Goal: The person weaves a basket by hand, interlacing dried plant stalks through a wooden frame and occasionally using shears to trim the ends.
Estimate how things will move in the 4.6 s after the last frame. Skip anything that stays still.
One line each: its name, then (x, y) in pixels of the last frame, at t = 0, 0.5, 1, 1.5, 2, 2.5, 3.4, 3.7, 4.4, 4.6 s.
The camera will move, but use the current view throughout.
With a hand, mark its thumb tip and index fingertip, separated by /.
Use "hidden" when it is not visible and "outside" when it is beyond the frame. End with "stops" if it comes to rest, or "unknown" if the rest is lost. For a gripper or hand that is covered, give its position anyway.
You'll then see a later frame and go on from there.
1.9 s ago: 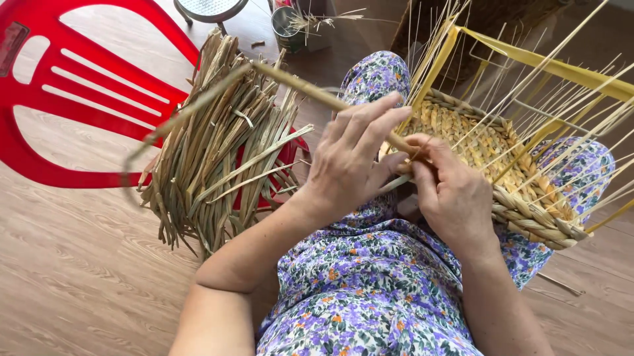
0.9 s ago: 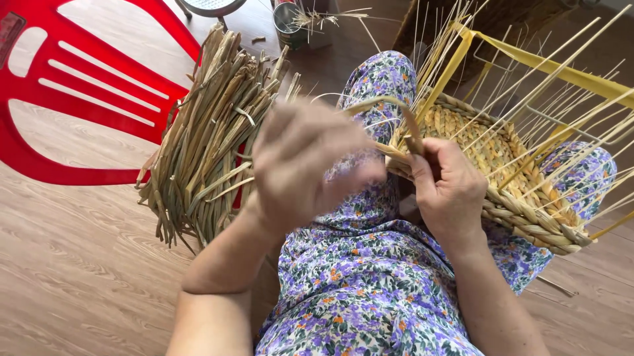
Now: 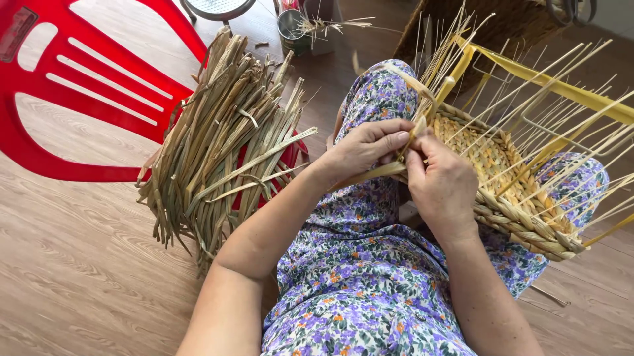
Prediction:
woven basket with yellow frame: (498, 153) (484, 143) (485, 141) (482, 142) (476, 141) (475, 142) (489, 149) stops
long dried plant stalk: hidden hidden hidden hidden hidden hidden (273, 146) (292, 145) (278, 156) (284, 151)
left hand: (403, 136)/(421, 128) (381, 132)/(383, 129) (381, 135)/(386, 136) (393, 143)/(394, 136) (379, 158)/(389, 145) (238, 94)/(228, 86) (366, 182)/(389, 168) (388, 194)/(403, 164) (391, 142)/(387, 131) (395, 150)/(396, 142)
right hand: (411, 149)/(412, 147) (496, 179)/(490, 165) (489, 185)/(482, 177) (480, 183)/(473, 177) (481, 189)/(474, 183) (483, 189)/(477, 179) (434, 193)/(443, 181) (427, 188)/(429, 180) (416, 147)/(424, 129) (417, 147)/(424, 125)

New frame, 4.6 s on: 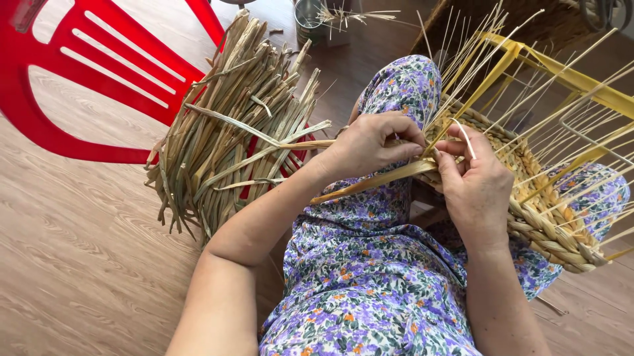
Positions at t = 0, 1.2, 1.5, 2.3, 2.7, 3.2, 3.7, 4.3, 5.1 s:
woven basket with yellow frame: (517, 155) (521, 158) (535, 161) (537, 155) (504, 157) (501, 150) (492, 158) (496, 150) (504, 152)
left hand: (418, 152)/(419, 144) (417, 155)/(419, 144) (416, 152)/(413, 143) (406, 67)/(398, 45) (390, 135)/(378, 94) (528, 218)/(547, 218) (611, 270)/(592, 246) outside (559, 271)/(586, 256)
right hand: (441, 150)/(451, 128) (441, 165)/(444, 133) (420, 150)/(439, 135) outside (593, 248)/(607, 226) (611, 243)/(629, 231) (589, 253)/(594, 247) (591, 243)/(596, 233) (593, 237)/(592, 234)

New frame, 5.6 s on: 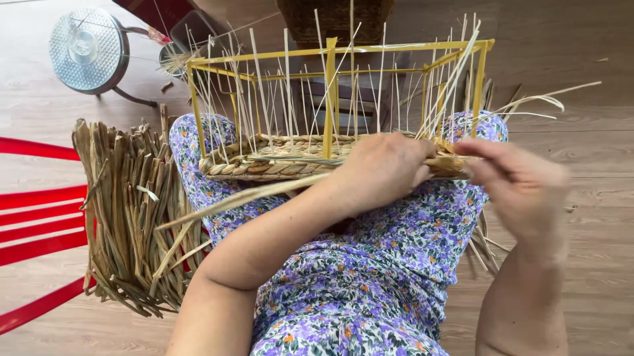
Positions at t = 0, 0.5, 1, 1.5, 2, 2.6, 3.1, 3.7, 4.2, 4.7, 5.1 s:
left hand: (429, 171)/(423, 161) (437, 166)/(425, 164) (455, 123)/(434, 140) (407, 165)/(405, 130) (429, 211)/(422, 168) (343, 189)/(340, 202) (448, 174)/(445, 163) (410, 200)/(420, 194) (370, 179)/(382, 157) (382, 175)/(377, 165) (389, 171)/(396, 165)
right hand: (487, 145)/(480, 137) (446, 153)/(448, 149) (464, 151)/(463, 141) (441, 164)/(437, 149) (449, 150)/(450, 140) (430, 186)/(425, 155) (444, 162)/(448, 150) (436, 153)/(437, 146) (436, 153)/(439, 150) (418, 179)/(420, 151) (421, 160)/(417, 153)

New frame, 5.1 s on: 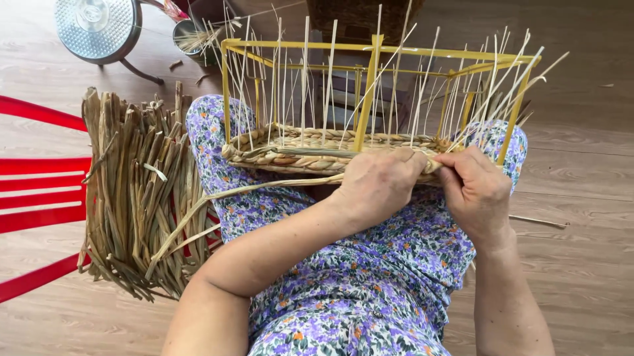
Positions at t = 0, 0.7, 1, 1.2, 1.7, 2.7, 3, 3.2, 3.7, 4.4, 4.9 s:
woven basket with yellow frame: (367, 119) (368, 113) (368, 111) (369, 113) (371, 114) (373, 113) (375, 110) (374, 112) (375, 111) (380, 112) (384, 112)
left hand: (409, 171)/(416, 165) (439, 152)/(442, 159) (432, 158)/(427, 169) (429, 184)/(438, 149) (426, 207)/(403, 169) (429, 131)/(424, 129) (414, 186)/(420, 183) (412, 168)/(422, 139) (388, 183)/(400, 151) (392, 153)/(383, 129) (419, 133)/(426, 134)
right hand: (442, 162)/(439, 155) (456, 156)/(458, 150) (452, 145)/(449, 137) (442, 155)/(433, 146) (440, 149)/(441, 142) (439, 146)/(439, 135) (431, 143)/(424, 140) (429, 148)/(421, 140) (430, 147)/(429, 134) (405, 161)/(404, 153) (430, 143)/(426, 139)

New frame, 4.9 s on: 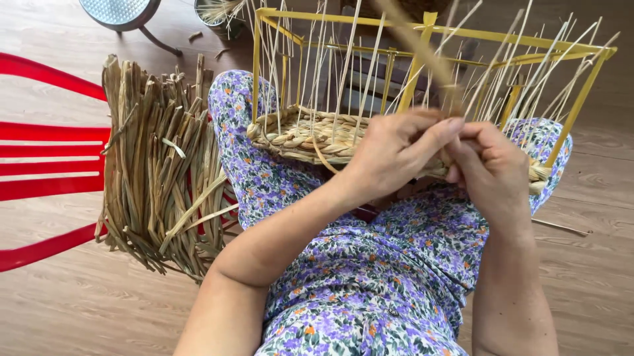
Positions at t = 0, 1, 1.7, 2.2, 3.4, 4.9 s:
woven basket with yellow frame: (411, 103) (407, 104) (416, 108) (414, 108) (411, 118) (401, 103)
left hand: (452, 128)/(457, 130) (401, 161)/(392, 142) (437, 159)/(435, 164) (369, 163)/(362, 148) (402, 128)/(405, 94) (260, 205)/(263, 222)
right hand: (457, 139)/(453, 134) (406, 166)/(410, 137) (438, 137)/(439, 132) (424, 143)/(426, 139) (416, 135)/(425, 123) (420, 31)/(419, 39)

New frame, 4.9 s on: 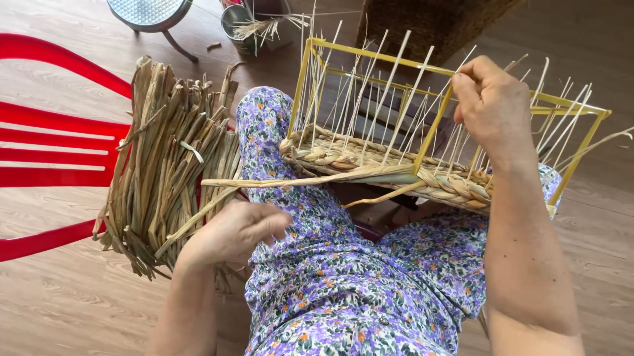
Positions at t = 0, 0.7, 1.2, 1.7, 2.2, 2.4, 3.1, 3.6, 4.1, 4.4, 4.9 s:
woven basket with yellow frame: (431, 136) (447, 141) (451, 144) (448, 144) (447, 141) (450, 140) (452, 143) (452, 144) (447, 140) (444, 138) (437, 139)
left hand: (284, 212)/(281, 228) (407, 187)/(412, 172) (374, 182)/(387, 169) (407, 159)/(403, 153) (418, 212)/(438, 193) (385, 174)/(391, 155) (370, 172)/(367, 156) (427, 148)/(420, 146) (368, 176)/(352, 164) (385, 196)/(382, 168) (374, 163)/(355, 153)
right hand: (460, 77)/(456, 83) (450, 182)/(446, 162) (417, 189)/(415, 161) (425, 173)/(428, 159) (417, 173)/(417, 159) (420, 176)/(419, 163) (396, 176)/(398, 158) (427, 161)/(424, 151) (407, 165)/(405, 161) (424, 155)/(427, 146) (382, 158)/(384, 150)

